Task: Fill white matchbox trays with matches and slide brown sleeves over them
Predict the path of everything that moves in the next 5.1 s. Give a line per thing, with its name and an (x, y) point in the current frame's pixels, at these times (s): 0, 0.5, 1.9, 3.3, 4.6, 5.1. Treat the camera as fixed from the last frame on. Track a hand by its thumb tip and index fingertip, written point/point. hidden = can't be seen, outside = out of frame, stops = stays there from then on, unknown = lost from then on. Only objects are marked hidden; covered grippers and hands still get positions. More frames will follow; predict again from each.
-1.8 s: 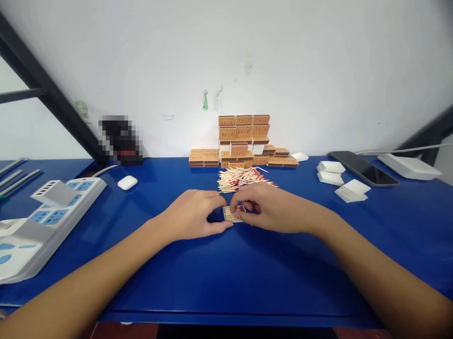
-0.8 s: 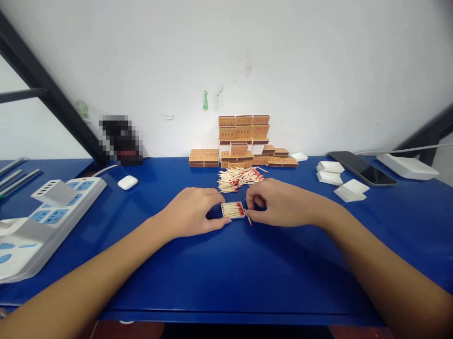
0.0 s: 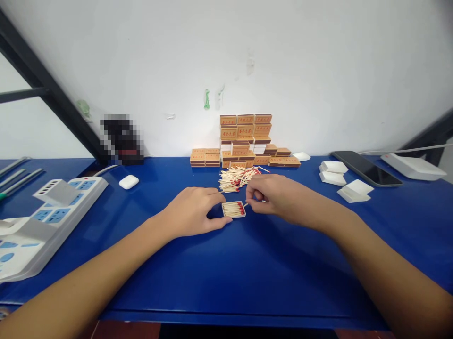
white matchbox tray: (234, 210) (230, 211) (234, 211) (234, 211) (243, 204) (245, 192)
brown matchbox sleeve: (278, 162) (278, 162) (278, 162) (284, 160) (223, 188) (222, 189)
left hand: (230, 219)/(223, 209) (230, 219)/(220, 211) (230, 220)/(222, 211) (231, 220)/(226, 209) (224, 200)/(221, 186) (223, 201)/(222, 185)
right hand: (255, 203)/(257, 205) (239, 210)/(243, 215) (246, 204)/(253, 205) (271, 166)/(279, 160) (247, 214)/(250, 205) (249, 201)/(247, 191)

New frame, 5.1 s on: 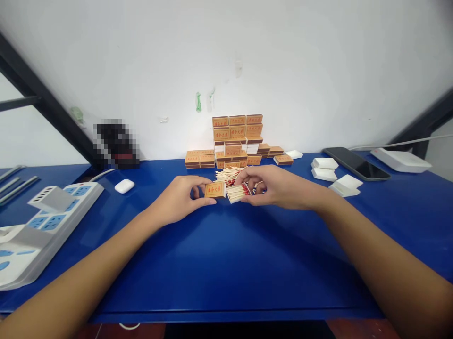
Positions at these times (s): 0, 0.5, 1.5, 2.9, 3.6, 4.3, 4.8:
white matchbox tray: (238, 192) (232, 189) (233, 171) hidden hidden hidden hidden
brown matchbox sleeve: (214, 190) (215, 191) (214, 179) (217, 175) (190, 153) (204, 149) (206, 150)
left hand: (217, 202)/(216, 187) (216, 202)/(218, 186) (215, 192)/(216, 173) (218, 183)/(216, 168) (192, 154)/(189, 147) (207, 148)/(202, 149) (201, 170)/(204, 172)
right hand: (242, 201)/(240, 191) (235, 196)/(231, 184) (234, 176)/(233, 164) (216, 190)/(224, 157) (222, 188)/(226, 154) (236, 177)/(224, 177) (288, 152)/(286, 157)

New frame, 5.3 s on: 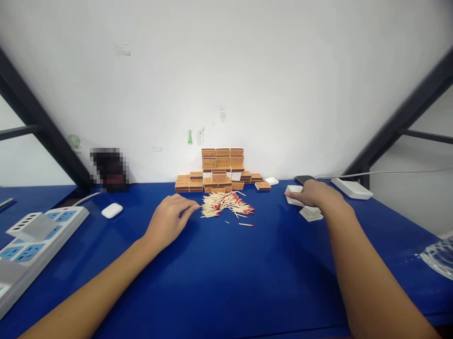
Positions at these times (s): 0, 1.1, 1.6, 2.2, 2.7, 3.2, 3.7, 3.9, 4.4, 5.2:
white matchbox tray: (294, 192) (216, 233) (215, 234) (214, 232) (213, 235) (214, 234) (214, 232) (215, 232) (214, 231) (211, 233)
bunch of red-tipped matches: hidden hidden (212, 210) (217, 213) (211, 231) (213, 231) (214, 230) (214, 230) (214, 230) (210, 231)
left hand: (199, 208)/(199, 210) (212, 243)/(209, 232) (210, 245)/(205, 236) (209, 243)/(206, 233) (209, 242)/(207, 234) stops
right hand: (286, 192)/(299, 195) (216, 221)/(212, 210) (215, 218)/(219, 215) (225, 219)/(227, 216) (216, 235)/(220, 234) (222, 233)/(223, 230) (224, 231)/(226, 232) (226, 229)/(230, 232) (224, 230)/(225, 235) (218, 232)/(222, 236)

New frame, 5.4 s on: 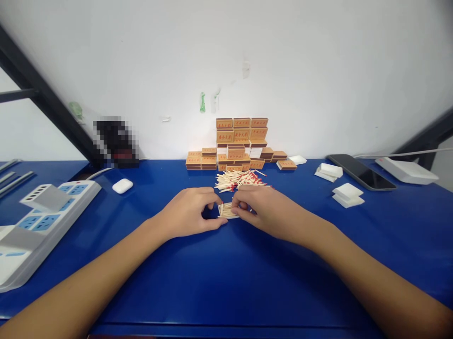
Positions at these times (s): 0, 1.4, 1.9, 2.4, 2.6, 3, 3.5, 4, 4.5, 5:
left hand: (225, 220)/(222, 210) (226, 221)/(223, 210) (227, 222)/(211, 216) (226, 224)/(218, 213) (229, 226)/(220, 213) (235, 223)/(224, 208) (226, 217)/(221, 208) (227, 222)/(223, 212) stops
right hand: (236, 209)/(239, 214) (238, 202)/(241, 207) (227, 216)/(220, 221) (236, 217)/(227, 220) (235, 216)/(232, 220) (257, 187)/(259, 192) (252, 206)/(256, 209) (246, 196)/(243, 201) (247, 203)/(245, 207) (241, 199)/(244, 201)

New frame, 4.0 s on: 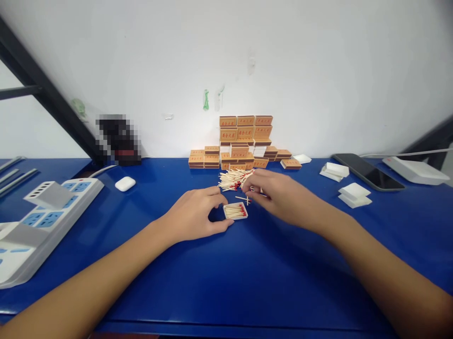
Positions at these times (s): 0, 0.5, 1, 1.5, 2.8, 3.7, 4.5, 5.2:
right hand: (249, 195)/(246, 200) (250, 202)/(249, 206) (244, 198)/(247, 200) (249, 192)/(254, 201) (240, 207)/(243, 213) (263, 205)/(271, 208) (256, 191)/(267, 195) (239, 201)/(246, 206)

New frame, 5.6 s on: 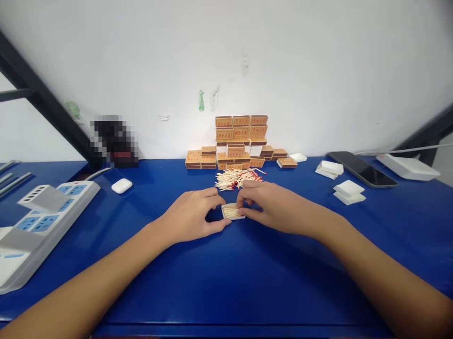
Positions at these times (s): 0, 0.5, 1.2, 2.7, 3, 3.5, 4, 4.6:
single match: hidden hidden hidden (233, 209) (233, 206) (259, 195) (256, 197) hidden
right hand: (242, 209)/(241, 212) (239, 203)/(242, 209) (250, 188)/(256, 194) (230, 197)/(234, 204) (232, 194)/(236, 202) (249, 182)/(251, 188) (259, 196)/(264, 200) (259, 179)/(262, 184)

